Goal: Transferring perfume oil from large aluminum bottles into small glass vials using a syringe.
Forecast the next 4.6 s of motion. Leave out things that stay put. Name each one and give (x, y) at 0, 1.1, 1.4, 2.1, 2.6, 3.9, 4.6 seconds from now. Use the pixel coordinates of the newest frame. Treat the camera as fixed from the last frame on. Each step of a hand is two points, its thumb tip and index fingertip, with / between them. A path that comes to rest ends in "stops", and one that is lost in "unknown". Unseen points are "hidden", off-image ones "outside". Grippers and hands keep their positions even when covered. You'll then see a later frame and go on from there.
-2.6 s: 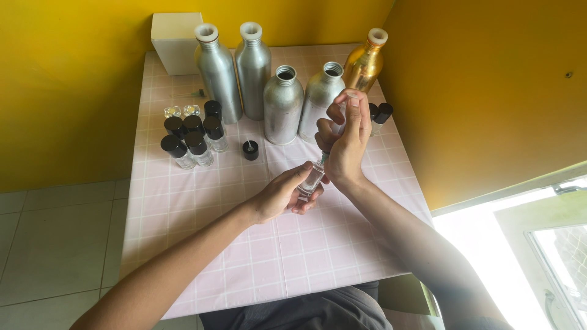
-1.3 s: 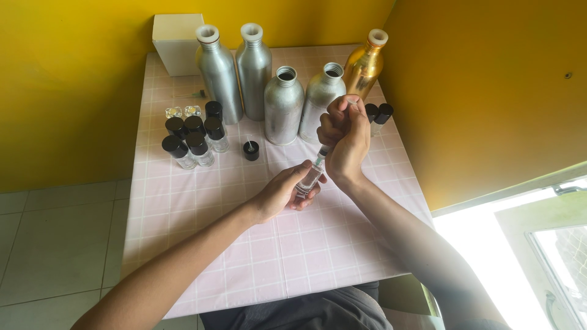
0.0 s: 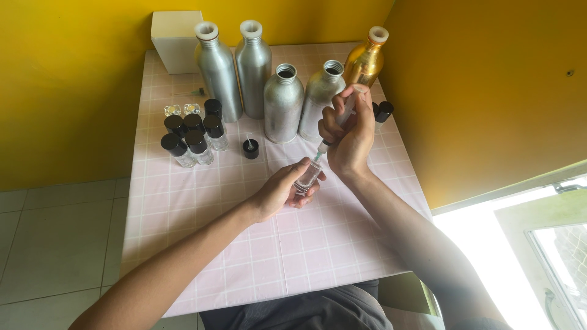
plastic syringe with needle: (339, 119) (353, 127) (353, 125) (340, 132) (336, 136) (370, 31) (353, 29)
left hand: (306, 158)/(321, 178) (302, 156)/(317, 175) (307, 160)/(322, 169) (316, 179)/(311, 158) (312, 183)/(306, 160) stops
right hand: (363, 93)/(350, 93) (395, 91)/(372, 124) (390, 91)/(371, 123) (364, 101)/(353, 130) (356, 107)/(347, 132) outside/(367, 2) (369, 1)/(354, 10)

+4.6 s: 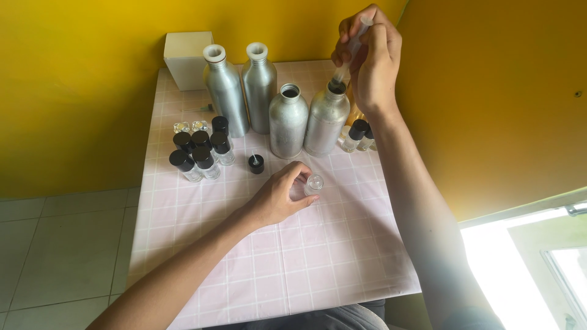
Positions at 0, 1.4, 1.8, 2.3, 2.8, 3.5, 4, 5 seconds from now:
small clear glass vial: (312, 186) (311, 186) (312, 186) (313, 186) (311, 187) (313, 186) (302, 172) (297, 180)
plastic syringe with needle: (353, 50) (346, 65) (349, 59) (349, 58) (356, 56) (361, 49) (367, 46) (349, 86)
left hand: (315, 201)/(310, 179) (315, 200)/(310, 180) (315, 201)/(310, 181) (315, 201)/(310, 180) (314, 202)/(309, 180) (314, 200)/(309, 181) (310, 186)/(309, 163) (292, 171)/(306, 175)
right hand: (368, 23)/(354, 32) (357, 43)/(344, 55) (362, 39)/(348, 45) (363, 30)/(345, 39) (374, 28)/(358, 29) (381, 24)/(362, 24) (400, 20)/(373, 17) (416, 51)/(355, 79)

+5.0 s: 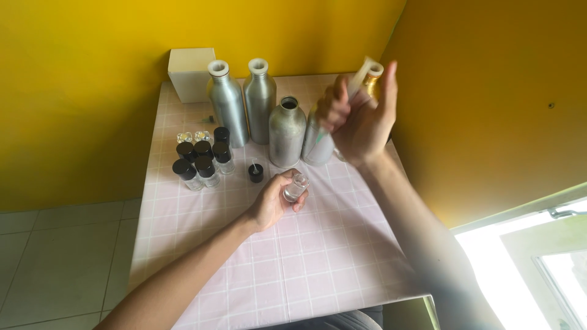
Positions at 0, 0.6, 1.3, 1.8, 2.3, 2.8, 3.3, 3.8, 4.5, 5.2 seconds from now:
small clear glass vial: (295, 188) (294, 187) (294, 189) (294, 189) (296, 188) (306, 190) stops
plastic syringe with needle: (345, 99) (334, 128) (333, 132) (329, 136) (326, 139) (323, 137) (320, 129) (310, 127) (359, 73) (336, 69)
left hand: (291, 179)/(304, 183) (290, 176)/(303, 180) (294, 172)/(304, 184) (294, 174)/(304, 186) (294, 175)/(307, 186) (311, 195)/(314, 191) (311, 211)/(310, 188) stops
right hand: (403, 69)/(350, 93) (364, 88)/(350, 129) (355, 97)/(348, 130) (350, 101)/(345, 133) (343, 108)/(341, 134) (340, 102)/(334, 128) (323, 106)/(314, 104) (304, 107)/(294, 116) (373, 56)/(353, 51) (344, 48)/(330, 47)

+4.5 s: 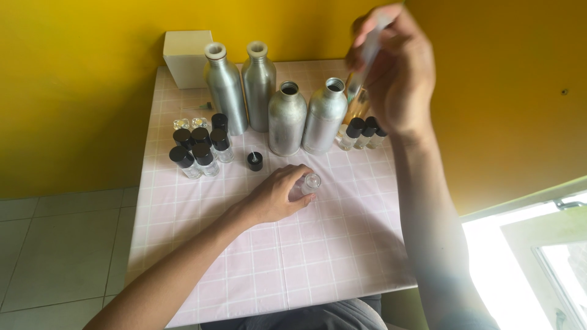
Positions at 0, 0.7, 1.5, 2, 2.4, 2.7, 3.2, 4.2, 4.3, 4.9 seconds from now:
plastic syringe with needle: (368, 55) (343, 52) (340, 62) (341, 60) (341, 60) (341, 62) (341, 63) (359, 51) stops
right hand: (383, 36)/(362, 31) (352, 29)/(336, 28) (351, 37)/(339, 41) (352, 38)/(340, 38) (348, 32)/(337, 38) (352, 35)/(337, 40) (351, 36)/(338, 39) (384, 29)/(367, 25) (387, 26)/(372, 25) (389, 23)/(372, 23)

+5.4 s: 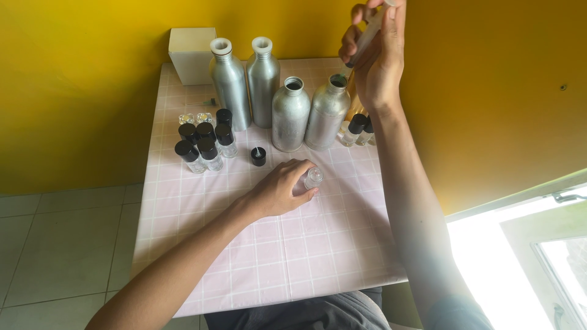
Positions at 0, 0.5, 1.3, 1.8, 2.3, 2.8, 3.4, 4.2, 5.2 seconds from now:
plastic syringe with needle: (366, 39) (393, 25) (356, 123) (355, 126) (353, 127) (338, 137) (347, 127) (339, 101) (290, 17)
left hand: (315, 191)/(313, 175) (315, 187)/(312, 168) (304, 188)/(312, 177) (313, 187)/(314, 165) (314, 190)/(313, 168) (313, 193)/(313, 171) (302, 184)/(308, 151) (347, 76)/(375, 90) outside
right hand: (395, 14)/(372, 9) (411, 3)/(392, 5) (399, 91)/(372, 127) (389, 93)/(371, 127) (381, 97)/(367, 129) (356, 109)/(349, 137) (342, 132)/(317, 126) (329, 136)/(319, 133) (306, 199)/(311, 173)

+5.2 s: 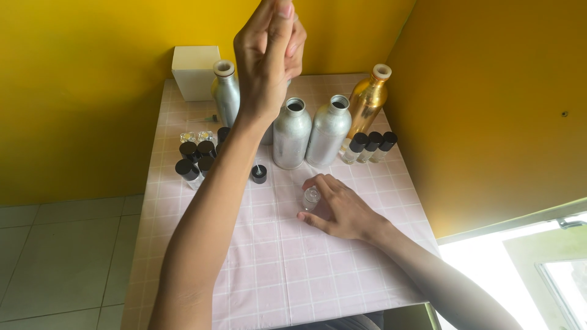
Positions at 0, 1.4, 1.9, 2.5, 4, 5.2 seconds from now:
plastic syringe with needle: (287, 46) (296, 82) (295, 76) (293, 75) (285, 73) (239, 65)
left hand: (287, 10)/(312, 10) (295, 58)/(304, 70) (297, 53)/(313, 65) (293, 48)/(316, 48) (279, 46)/(306, 52) (186, 34)/(251, 65)

